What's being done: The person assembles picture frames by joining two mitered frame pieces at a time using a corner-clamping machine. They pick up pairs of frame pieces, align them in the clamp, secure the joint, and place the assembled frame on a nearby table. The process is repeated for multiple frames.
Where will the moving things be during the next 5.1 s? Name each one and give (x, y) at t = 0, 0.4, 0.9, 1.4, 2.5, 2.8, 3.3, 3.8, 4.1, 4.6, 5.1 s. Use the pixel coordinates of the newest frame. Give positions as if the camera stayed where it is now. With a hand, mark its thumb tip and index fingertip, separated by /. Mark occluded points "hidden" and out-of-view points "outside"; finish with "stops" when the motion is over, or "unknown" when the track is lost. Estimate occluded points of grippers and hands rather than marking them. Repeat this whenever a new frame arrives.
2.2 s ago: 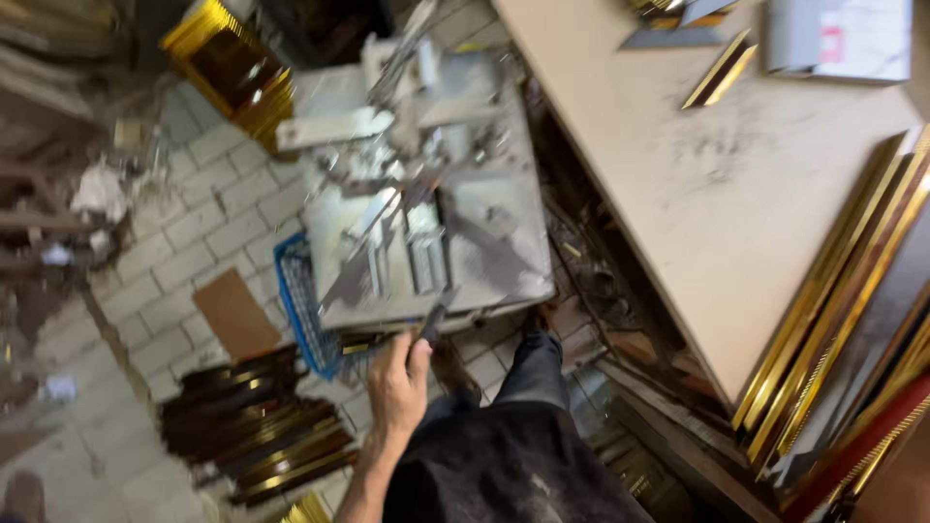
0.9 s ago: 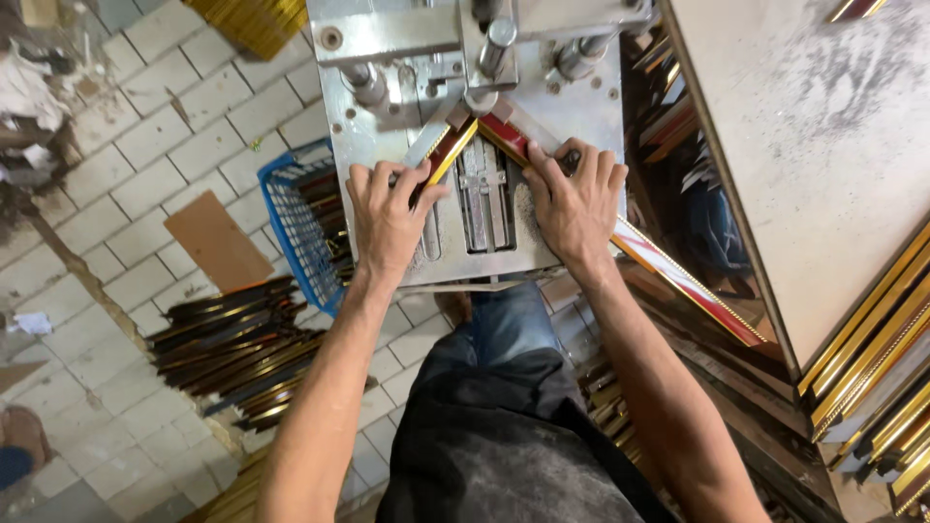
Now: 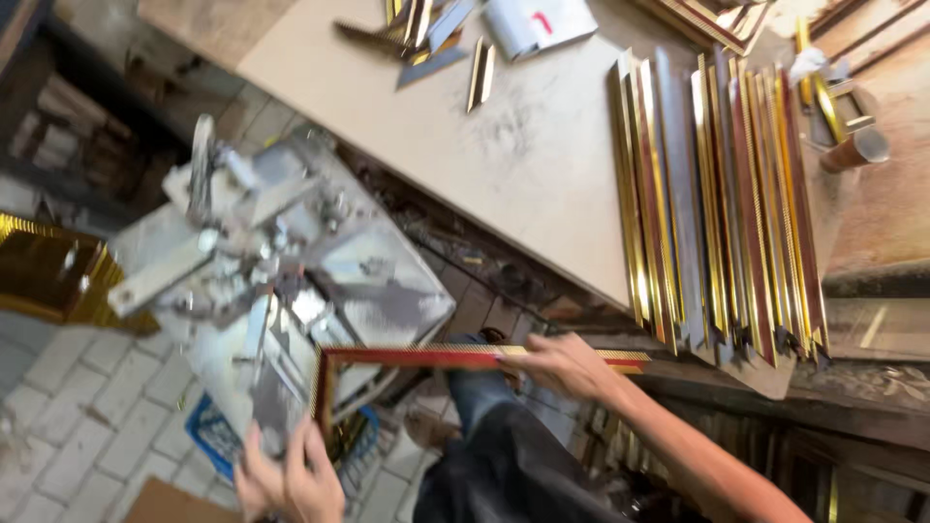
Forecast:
short red and gold frame piece: (323, 395) (529, 41) (522, 42) (522, 42) hidden hidden hidden hidden hidden (516, 54) (474, 92)
long red and gold frame piece: (480, 357) (602, 139) (563, 233) (563, 233) (563, 233) (563, 233) (563, 233) (563, 233) (563, 233) (571, 158) (482, 256)
short red and gold frame piece: (480, 73) (480, 73) (471, 86) (275, 341) (277, 316) (276, 317) (274, 317) (264, 333) (251, 510) (319, 495) (248, 509)
long red and gold frame piece: hidden hidden (644, 204) (554, 280) (443, 298) (437, 298) (438, 298) (433, 304) (424, 395) (430, 389) (466, 424)
left hand: (306, 424)/(298, 418) (447, 242)/(439, 228) (460, 121)/(448, 124) (291, 372)/(280, 363) (302, 346)/(281, 332) (301, 344)/(279, 329) (302, 344)/(280, 334) (283, 361)/(268, 356) (402, 425)/(388, 407) (421, 375)/(411, 390) (415, 410)/(380, 403)
right hand: (524, 368)/(493, 354) (595, 210)/(609, 185) (639, 187)/(664, 186) (516, 284)/(491, 269) (363, 298)/(353, 279) (354, 298)/(344, 279) (351, 298)/(350, 284) (414, 323)/(398, 276) (482, 390)/(455, 363) (570, 212)/(582, 203) (421, 373)/(403, 369)

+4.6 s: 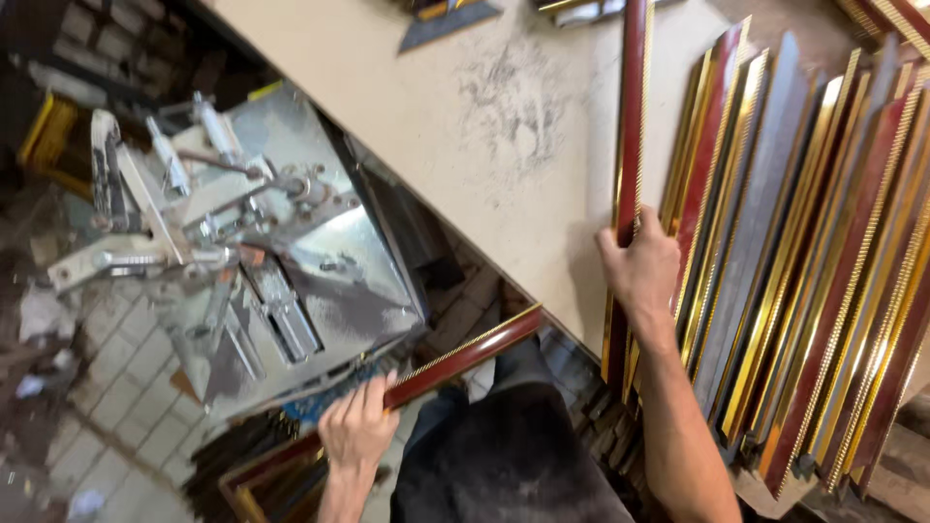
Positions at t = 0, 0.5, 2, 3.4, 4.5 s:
short red and gold frame piece: (581, 6) (443, 119) (308, 262) hidden outside
long red and gold frame piece: (629, 160) (450, 304) (305, 399) outside (212, 414)
short red and gold frame piece: (244, 501) (192, 492) outside hidden (319, 260)
long red and gold frame piece: (400, 392) (413, 456) (228, 411) outside (319, 399)
left hand: (394, 376)/(381, 389) (365, 427)/(337, 406) (289, 306)/(269, 296) outside (289, 312)/(269, 296)
right hand: (610, 227)/(632, 216) (367, 406)/(357, 387) (322, 273)/(334, 259) (323, 291)/(329, 246) (329, 275)/(333, 259)

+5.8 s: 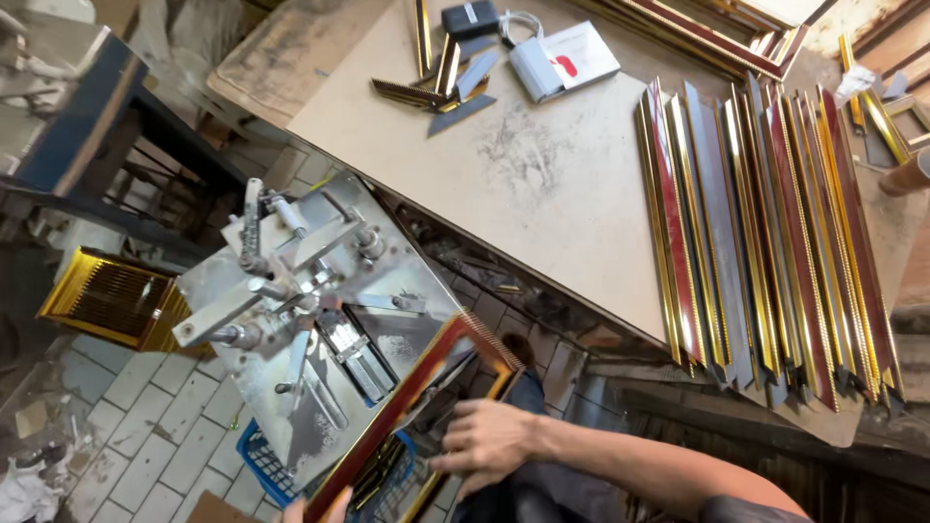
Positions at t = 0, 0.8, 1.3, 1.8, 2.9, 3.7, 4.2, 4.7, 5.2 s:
short red and gold frame piece: (459, 113) (472, 139) (427, 248) (371, 381) (336, 326) (339, 323) (361, 352) (541, 61) (541, 61)
long red and gold frame piece: hidden hidden hidden hidden (468, 311) (478, 307) (508, 335) (604, 189) (604, 189)
short red and gold frame piece: hidden hidden hidden hidden (511, 130) (511, 130) (511, 130) (511, 130) (487, 188)
left hand: (347, 470)/(315, 469) (468, 163)/(456, 151) (456, 246)/(448, 244) (394, 408)/(382, 391) (354, 354)/(333, 340) (347, 343)/(330, 333) (350, 466)/(328, 453) (507, 208)/(495, 180) (474, 222)/(468, 220)

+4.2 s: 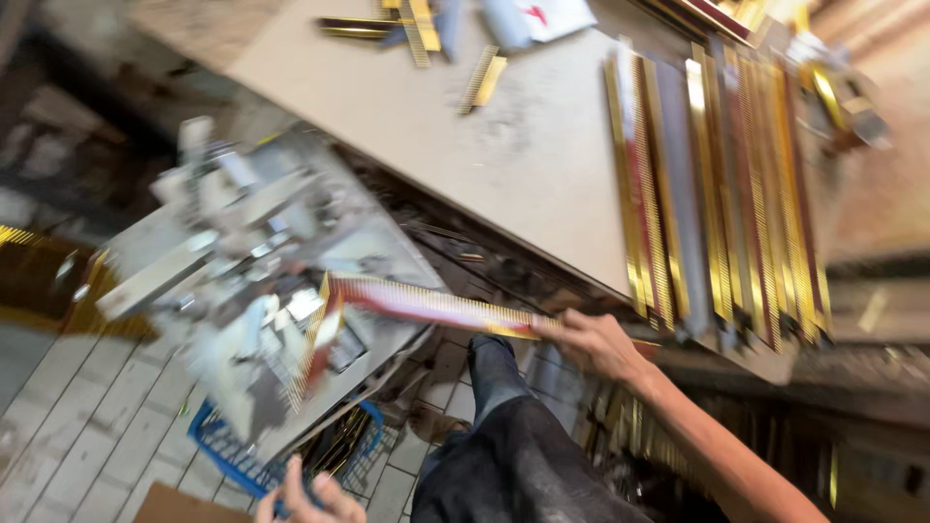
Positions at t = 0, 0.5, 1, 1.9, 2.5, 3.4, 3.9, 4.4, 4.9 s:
short red and gold frame piece: (318, 341) (511, 13) (511, 13) (511, 13) (511, 13) (511, 13) (503, 18) (493, 24) (480, 32)
long red and gold frame piece: (480, 315) (577, 158) (577, 158) (577, 158) (577, 158) (577, 158) (577, 158) (582, 153) (481, 230)
short red and gold frame piece: (484, 80) (484, 80) (456, 153) (274, 307) (278, 310) (265, 307) outside (381, 482) outside
long red and gold frame piece: hidden hidden (696, 136) (444, 287) (442, 289) (444, 280) (430, 399) (456, 374) (470, 415)
left hand: (311, 466)/(285, 453) (476, 178)/(463, 148) (440, 194)/(434, 192) (302, 336)/(275, 322) (309, 341)/(286, 326) (282, 331)/(267, 318) (412, 402)/(413, 377) (431, 374)/(429, 358) (411, 427)/(389, 421)
right hand: (556, 335)/(532, 316) (646, 171)/(698, 141) (683, 155)/(693, 143) (367, 290)/(355, 272) (360, 290)/(348, 273) (376, 300)/(358, 265) (478, 391)/(455, 349) (579, 204)/(586, 181) (428, 349)/(420, 332)

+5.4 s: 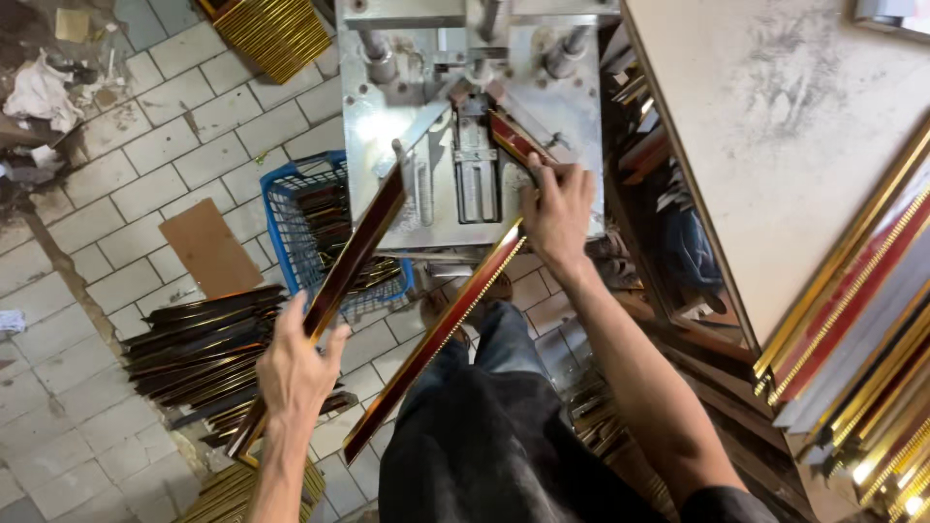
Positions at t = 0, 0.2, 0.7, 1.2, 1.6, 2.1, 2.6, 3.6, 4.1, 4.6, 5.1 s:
short red and gold frame piece: (517, 142) (523, 151) (505, 139) (506, 137) (508, 131) (508, 139) (429, 213) (258, 370) (261, 367) (259, 367) hidden
long red and gold frame piece: (440, 334) (442, 328) (449, 251) (443, 259) (433, 276) (410, 309) (62, 315) (351, 237) (358, 233) (346, 238) (446, 261)
short red and gold frame piece: (250, 459) (247, 401) (258, 366) (258, 372) (265, 382) (267, 380) (346, 299) (503, 136) (506, 139) (507, 135) (570, 262)
long red and gold frame piece: (327, 298) (353, 247) (352, 248) (349, 246) (347, 242) (372, 222) (92, 370) (445, 281) (444, 279) (443, 269) (470, 334)
left hand: (340, 325)/(300, 298) (374, 256)/(376, 219) (432, 197)/(427, 165) (447, 168)/(430, 153) (447, 164)/(429, 142) (296, 412)/(309, 399) outside (440, 179)/(432, 155) (443, 167)/(428, 153) (447, 159)/(430, 140) (384, 258)/(351, 238)
right hand: (523, 187)/(532, 156) (534, 181)/(542, 156) (506, 166)/(517, 151) (504, 155)/(526, 149) (508, 149)/(535, 130) (531, 170)/(533, 121) (521, 167)/(531, 125) (511, 158)/(523, 145) (506, 158)/(526, 150) (502, 146)/(524, 132) (496, 333)/(498, 311)

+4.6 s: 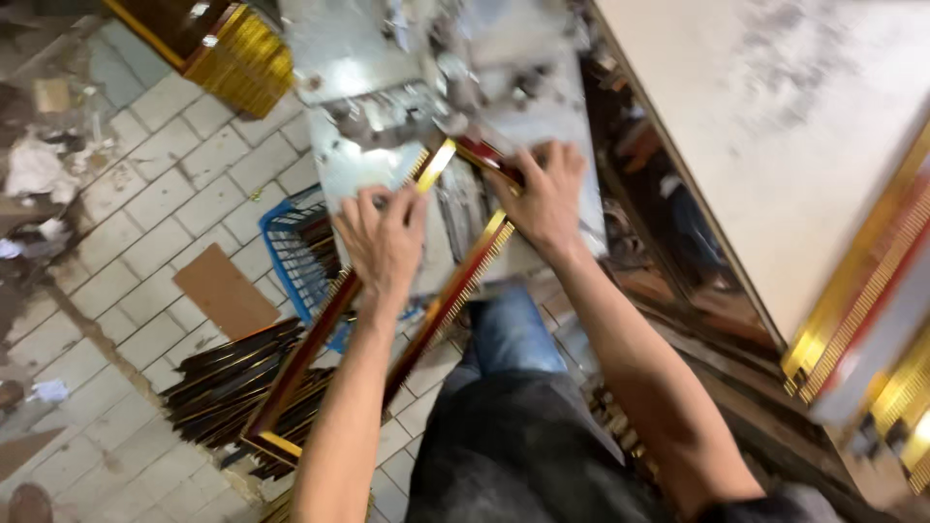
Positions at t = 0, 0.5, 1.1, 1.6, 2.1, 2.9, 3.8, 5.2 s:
long red and gold frame piece: (337, 302) (442, 298) outside outside hidden hidden hidden hidden
short red and gold frame piece: (487, 160) (574, 274) outside hidden hidden hidden hidden hidden
long red and gold frame piece: (443, 308) (482, 363) hidden hidden hidden hidden hidden hidden
short red and gold frame piece: hidden outside outside outside outside outside (599, 357) (456, 300)
left hand: (429, 194)/(409, 178) (385, 298)/(348, 284) (516, 214)/(502, 190) (499, 225)/(487, 205) (506, 216)/(500, 195) (518, 190)/(510, 169) (579, 354)/(572, 341) (442, 315)/(429, 294)
right hand: (484, 172)/(504, 154) (507, 362)/(506, 339) outside outside outside outside (619, 360)/(624, 321) outside

